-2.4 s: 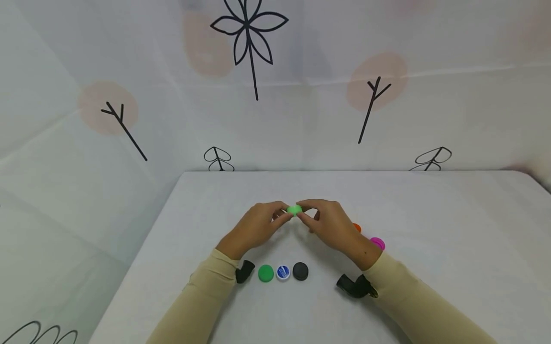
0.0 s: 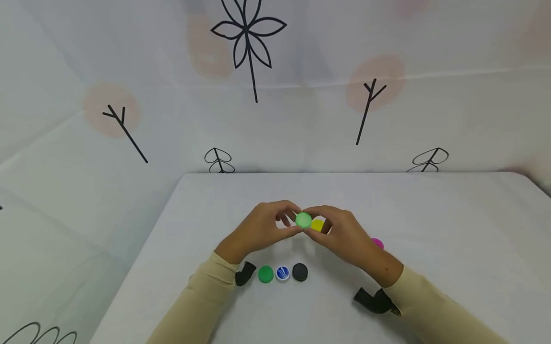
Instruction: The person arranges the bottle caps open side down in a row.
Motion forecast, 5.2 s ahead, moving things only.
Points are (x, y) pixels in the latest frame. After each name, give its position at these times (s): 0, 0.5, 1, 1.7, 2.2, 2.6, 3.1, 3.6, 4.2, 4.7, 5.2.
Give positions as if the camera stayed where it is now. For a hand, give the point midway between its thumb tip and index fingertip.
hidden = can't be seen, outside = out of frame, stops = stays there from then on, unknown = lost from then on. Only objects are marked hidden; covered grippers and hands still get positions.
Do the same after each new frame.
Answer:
light green bottle cap: (303, 220) (303, 229) (305, 235) (304, 249) (311, 258) (314, 264) (315, 268) stops
left hand: (309, 225) (308, 234) (310, 240) (308, 256) (315, 266) (317, 271) (318, 275) stops
right hand: (311, 225) (311, 235) (313, 242) (313, 257) (322, 267) (326, 272) stops

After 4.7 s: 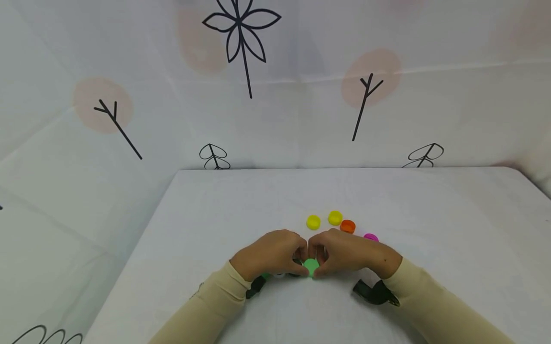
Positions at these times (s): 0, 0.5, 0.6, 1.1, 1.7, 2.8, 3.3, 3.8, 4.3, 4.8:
yellow bottle cap: (313, 223) (313, 223) (313, 223) (313, 223) (313, 223) (311, 225) (308, 231) stops
left hand: (314, 272) (313, 272) (313, 272) (313, 270) (312, 243) (310, 230) (312, 237) stops
right hand: (322, 271) (322, 271) (322, 271) (321, 271) (331, 243) (323, 231) (322, 233) stops

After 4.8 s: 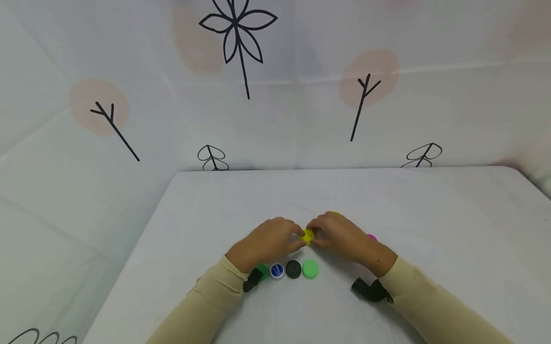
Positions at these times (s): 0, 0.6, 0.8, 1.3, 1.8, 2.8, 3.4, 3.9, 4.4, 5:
yellow bottle cap: (307, 236) (305, 228) (304, 224) (304, 218) (304, 214) (305, 213) (309, 216) (320, 234) (324, 248) (325, 261)
left hand: (312, 242) (311, 234) (311, 230) (310, 223) (311, 218) (312, 217) (317, 220) (326, 239) (331, 254) (332, 266)
right hand: (318, 238) (315, 231) (313, 226) (314, 219) (314, 217) (314, 215) (319, 220) (331, 239) (335, 254) (336, 268)

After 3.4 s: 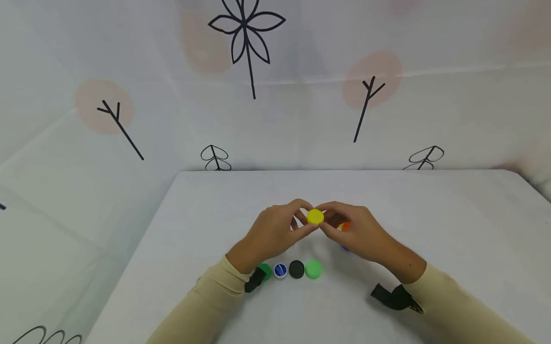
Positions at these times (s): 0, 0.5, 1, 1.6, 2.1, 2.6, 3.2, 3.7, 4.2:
yellow bottle cap: (315, 217) (327, 234) (330, 249) (330, 262) (331, 267) stops
left hand: (322, 221) (332, 240) (336, 255) (337, 267) (336, 271) (337, 273) (335, 258) (352, 236) (357, 240)
right hand: (325, 221) (337, 240) (341, 255) (342, 269) (341, 273) unknown

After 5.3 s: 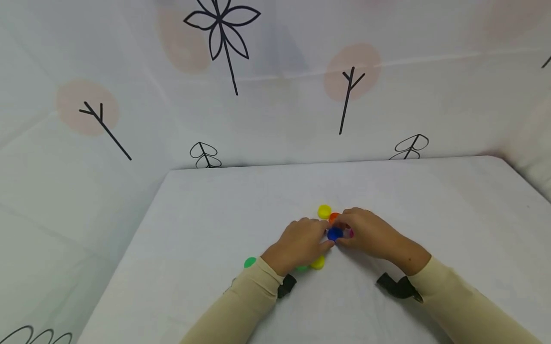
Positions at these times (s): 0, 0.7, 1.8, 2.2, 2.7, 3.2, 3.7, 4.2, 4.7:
solid blue bottle cap: (335, 233) (335, 225) (332, 207) stops
left hand: (339, 242) (340, 227) (336, 210) (339, 209) (340, 212) stops
right hand: (344, 238) (342, 228) (342, 205) (343, 208) stops

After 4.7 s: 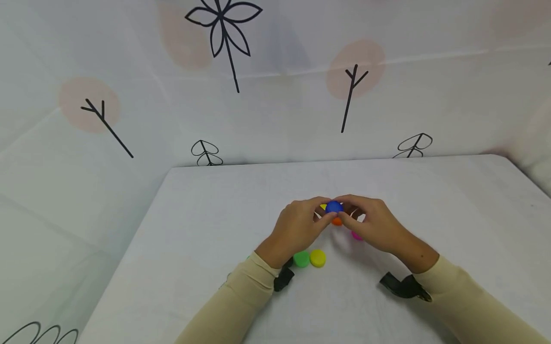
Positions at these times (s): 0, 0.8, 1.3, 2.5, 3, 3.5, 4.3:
solid blue bottle cap: (334, 207) (333, 206) (332, 206) (332, 215) (334, 237) (336, 249) (337, 258)
left hand: (344, 211) (341, 208) (341, 208) (340, 219) (340, 244) (341, 255) (340, 259)
right hand: (343, 210) (342, 211) (342, 210) (339, 220) (343, 243) (346, 255) (347, 244)

